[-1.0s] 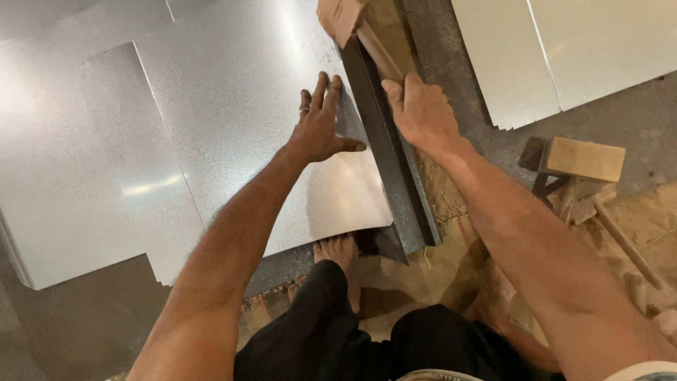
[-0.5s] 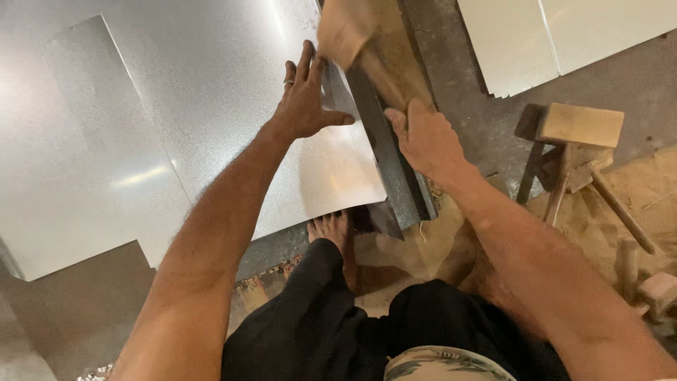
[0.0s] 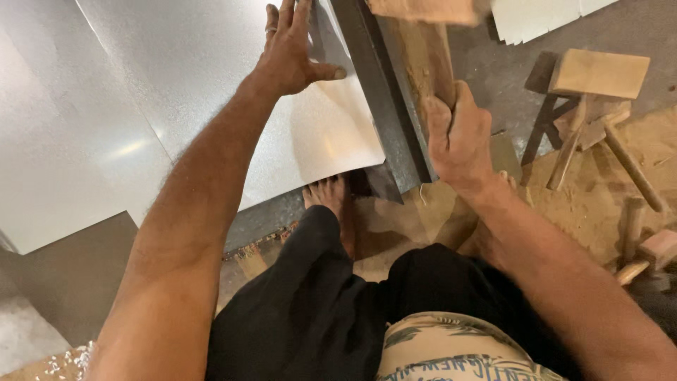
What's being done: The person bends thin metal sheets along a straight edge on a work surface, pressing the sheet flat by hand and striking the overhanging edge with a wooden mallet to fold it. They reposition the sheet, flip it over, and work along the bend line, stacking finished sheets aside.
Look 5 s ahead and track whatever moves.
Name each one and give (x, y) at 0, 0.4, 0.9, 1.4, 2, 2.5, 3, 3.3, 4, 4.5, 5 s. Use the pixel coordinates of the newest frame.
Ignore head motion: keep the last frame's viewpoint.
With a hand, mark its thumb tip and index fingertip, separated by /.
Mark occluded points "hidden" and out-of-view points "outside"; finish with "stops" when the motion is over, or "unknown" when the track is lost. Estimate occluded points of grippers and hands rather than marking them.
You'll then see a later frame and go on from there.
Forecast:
wooden mallet: (434, 37) (401, 88) (432, 96) outside outside outside outside outside outside outside outside
left hand: (341, 79)/outside (336, 81)/(309, 3) (336, 78)/outside (344, 50)/outside (345, 53)/outside (339, 58)/outside (338, 57)/outside (338, 58)/outside (335, 58)/outside stops
right hand: (421, 102)/(438, 111) (429, 147)/(454, 154) (449, 154)/(465, 163) outside outside outside outside outside outside outside/(427, 12) outside/(429, 11)

